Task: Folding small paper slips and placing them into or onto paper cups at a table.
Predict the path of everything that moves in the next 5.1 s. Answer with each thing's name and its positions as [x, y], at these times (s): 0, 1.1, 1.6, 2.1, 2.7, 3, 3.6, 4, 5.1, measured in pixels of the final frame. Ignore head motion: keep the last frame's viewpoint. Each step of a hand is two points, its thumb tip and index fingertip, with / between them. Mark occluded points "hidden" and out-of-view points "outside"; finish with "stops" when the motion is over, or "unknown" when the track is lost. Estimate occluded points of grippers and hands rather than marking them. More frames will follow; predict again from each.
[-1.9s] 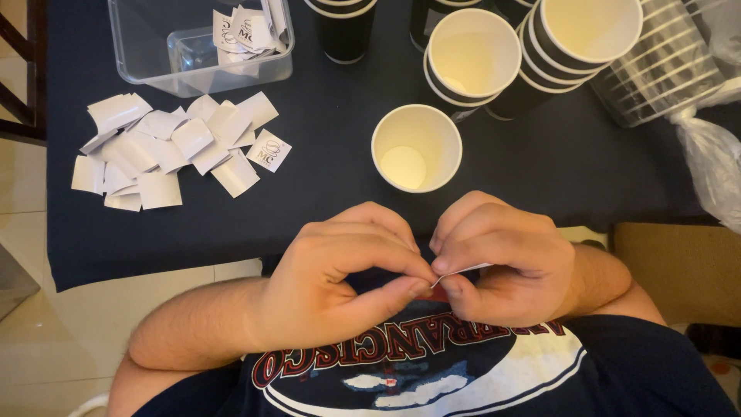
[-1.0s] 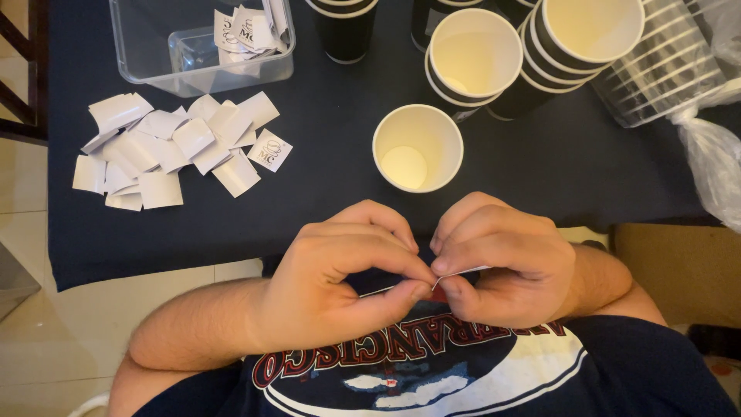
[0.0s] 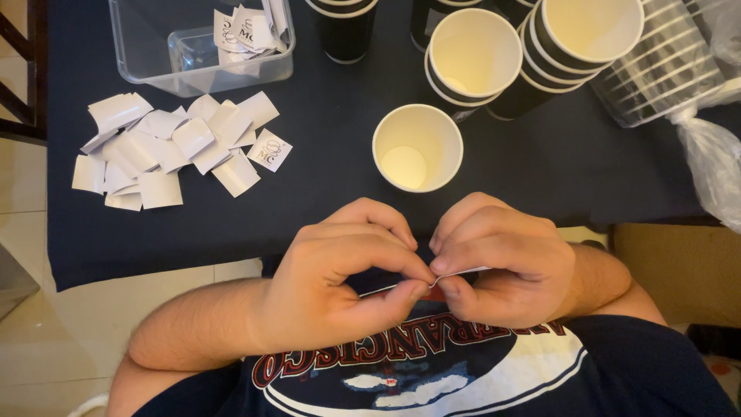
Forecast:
white logo sticker: [459, 272] [454, 285] [452, 288] [445, 287] [424, 313] [424, 313] [436, 269] [437, 271] [436, 293]
left hand: [425, 284]/[426, 279] [421, 302]/[423, 283] [417, 300]/[426, 282] [419, 291]/[415, 279] [416, 286]/[403, 277] [416, 292]/[407, 276] [416, 278]/[402, 266] [412, 269]/[404, 257] [395, 281]/[418, 276]
right hand: [440, 283]/[439, 266] [436, 286]/[460, 280] [437, 282]/[450, 288] [434, 280]/[440, 288] [430, 295]/[422, 277] [444, 287]/[429, 287] [449, 263]/[441, 241] [438, 272]/[442, 264] [431, 300]/[445, 288]

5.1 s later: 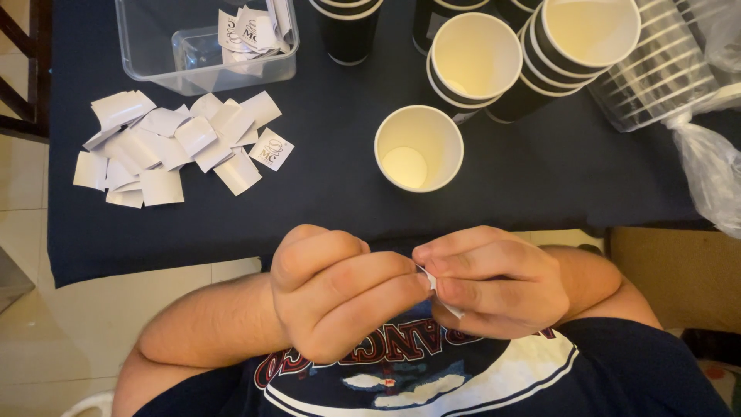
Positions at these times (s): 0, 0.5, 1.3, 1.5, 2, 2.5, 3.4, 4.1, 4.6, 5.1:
white logo sticker: [437, 290] [434, 295] [263, 218] [214, 192] [297, 180] [563, 191] [433, 202] [434, 197] [434, 235] [429, 222]
white sticker backing paper: hidden hidden [318, 200] [313, 181] [302, 142] stops
black paper cup: [419, 149] [419, 149] [419, 149] [419, 149] [419, 149] [422, 151] [397, 173] [393, 164] [405, 194] [405, 185]
left hand: [397, 276]/[420, 271] [411, 281]/[406, 271] [225, 238]/[231, 237] [185, 213]/[191, 217] [262, 200]/[265, 195] [433, 197]/[403, 123] [370, 203]/[393, 144] [378, 211]/[372, 128] [379, 237]/[398, 166] [380, 213]/[400, 154]
right hand: [431, 298]/[445, 284] [451, 327]/[439, 284] [348, 189]/[352, 183] [285, 137]/[304, 134] [295, 193]/[298, 183] [579, 192]/[580, 167] [432, 204]/[444, 195] [456, 191]/[474, 199] [401, 259]/[443, 156] [456, 201]/[429, 140]

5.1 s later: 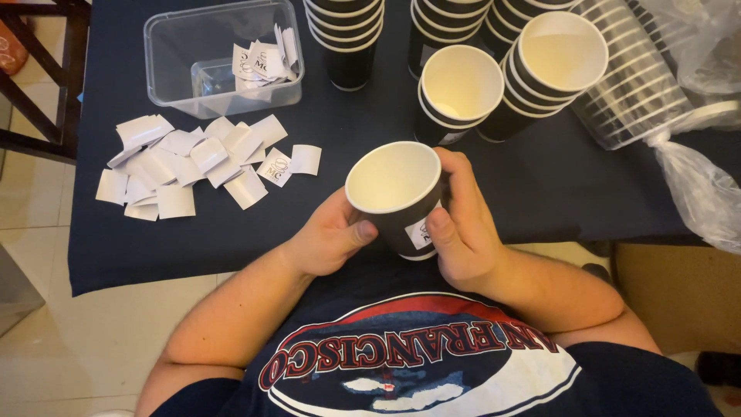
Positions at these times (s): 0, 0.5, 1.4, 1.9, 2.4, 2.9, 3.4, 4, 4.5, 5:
white logo sticker: [423, 232] [432, 200] [450, 138] stops
black paper cup: [399, 197] [419, 227] [464, 77] stops
stack of black paper cups: [544, 74] [544, 74] [544, 74] [573, 149] [466, 220] [594, 109] [567, 98] stops
black paper cup: hidden hidden hidden hidden [410, 246] [383, 191] [395, 171] [361, 118] stops
white logo sticker: [276, 167] [276, 167] [276, 167] [276, 167] [276, 167] [276, 167] [276, 167] [270, 164] [265, 161] [380, 210]
left hand: [377, 224]/[396, 169] [387, 249]/[398, 177] [383, 209]/[386, 179] [399, 229]/[399, 192] [423, 297]/[427, 226] [391, 245]/[369, 167] [395, 234]/[353, 138] [345, 185]/[304, 122] [261, 168]/[261, 161] [372, 211]/[371, 209]
right hand: [442, 209]/[420, 155] [410, 284]/[444, 165] [548, 63]/outside [575, 180]/[639, 87] [480, 270]/[472, 156] [572, 124]/[675, 45] [537, 129]/[677, 51] [447, 204]/[470, 176] [415, 216]/[418, 190] [374, 223]/[372, 199]

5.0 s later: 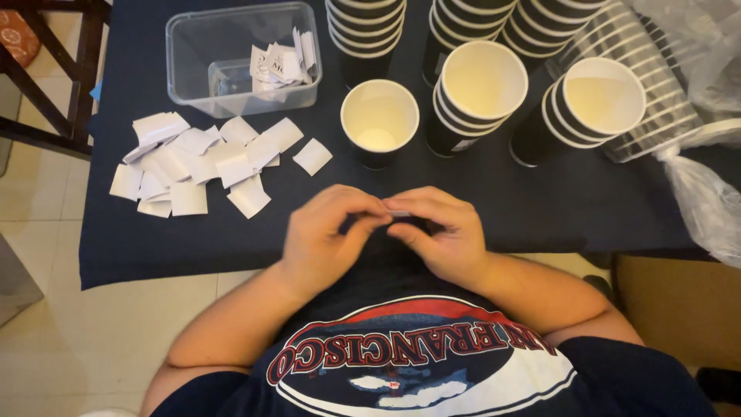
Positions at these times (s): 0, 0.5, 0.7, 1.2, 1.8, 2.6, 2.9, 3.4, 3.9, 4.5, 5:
white logo sticker: [396, 213] [406, 210] [408, 211] [410, 210] [411, 208] [403, 216] [408, 217] [410, 217] [403, 211] [396, 210] [398, 207]
left hand: [387, 214]/[387, 212] [393, 200]/[390, 200] [391, 199]/[390, 198] [391, 197]/[390, 196] [391, 201]/[392, 202] [387, 205]/[393, 209] [388, 204]/[392, 205] [389, 203]/[390, 207] [396, 204]/[394, 207] [390, 204]/[389, 210] [393, 211]/[394, 213]
right hand: [388, 226]/[387, 203] [398, 209]/[395, 205] [397, 209]/[393, 204] [397, 211]/[395, 205] [399, 208]/[399, 208] [395, 217]/[395, 216] [398, 213]/[396, 214] [403, 212]/[398, 216] [405, 209]/[398, 216] [397, 222]/[394, 218] [399, 223]/[398, 216]

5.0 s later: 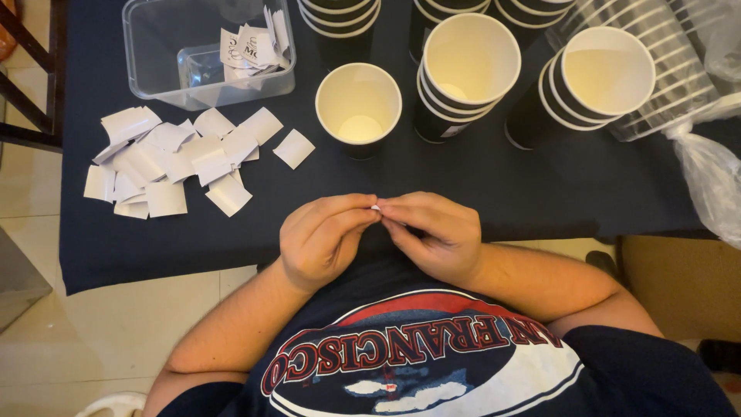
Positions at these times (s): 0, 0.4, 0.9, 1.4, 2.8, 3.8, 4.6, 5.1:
black paper cup: [358, 110] [358, 110] [358, 110] [358, 110] [358, 110] [358, 110] [358, 110] [373, 172]
white logo sticker: [376, 207] [377, 216] [376, 212] [376, 210] [378, 248] [401, 257] [435, 192] [428, 244]
white sticker backing paper: hidden hidden hidden hidden hidden [389, 243] [260, 140] [260, 140]
left hand: [375, 208]/[377, 211] [372, 211]/[372, 213] [375, 204]/[373, 206] [375, 211]/[368, 212] [385, 225]/[381, 225] [375, 242]/[370, 237] [377, 174]/[303, 99] [361, 203]/[370, 147]
right hand: [384, 219]/[382, 213] [384, 223]/[381, 220] [385, 221]/[379, 220] [384, 221]/[379, 217] [385, 232]/[382, 224] [400, 238]/[402, 241] [449, 192]/[447, 184] [439, 245]/[437, 234]

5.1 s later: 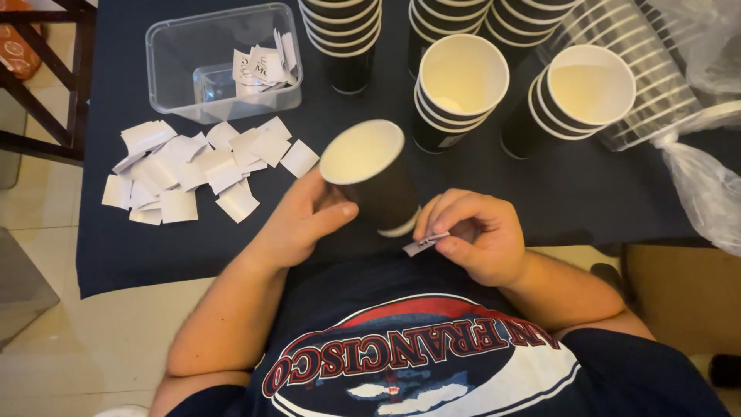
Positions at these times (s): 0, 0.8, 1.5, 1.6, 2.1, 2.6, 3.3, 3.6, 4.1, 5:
stack of black paper cups: [572, 101] [572, 101] [572, 101] [572, 101] [572, 101] [572, 101] [572, 101] [572, 101] [572, 101] [453, 232]
black paper cup: [373, 176] [377, 195] [372, 194] [372, 194] [378, 199] [380, 210] [386, 213] [385, 207] [396, 64] [472, 68]
white logo sticker: [425, 243] [404, 222] [401, 218] [400, 219] [407, 225] [402, 238] [404, 237] [402, 231] [449, 119] hidden
left hand: [361, 206]/[370, 154] [349, 195]/[380, 161] [346, 209]/[358, 158] [347, 216]/[354, 159] [367, 232]/[363, 165] [353, 224]/[376, 171] [354, 216]/[387, 177] [347, 206]/[380, 169] [429, 132]/outside [466, 289]/[447, 180]
right hand: [435, 244]/[434, 235] [411, 222]/[418, 212] [405, 218]/[414, 213] [404, 218]/[415, 213] [392, 238]/[403, 239] [410, 215]/[431, 210] [396, 242]/[437, 216] [378, 268]/[433, 220] [571, 142]/[664, 114] [456, 281]/[467, 180]

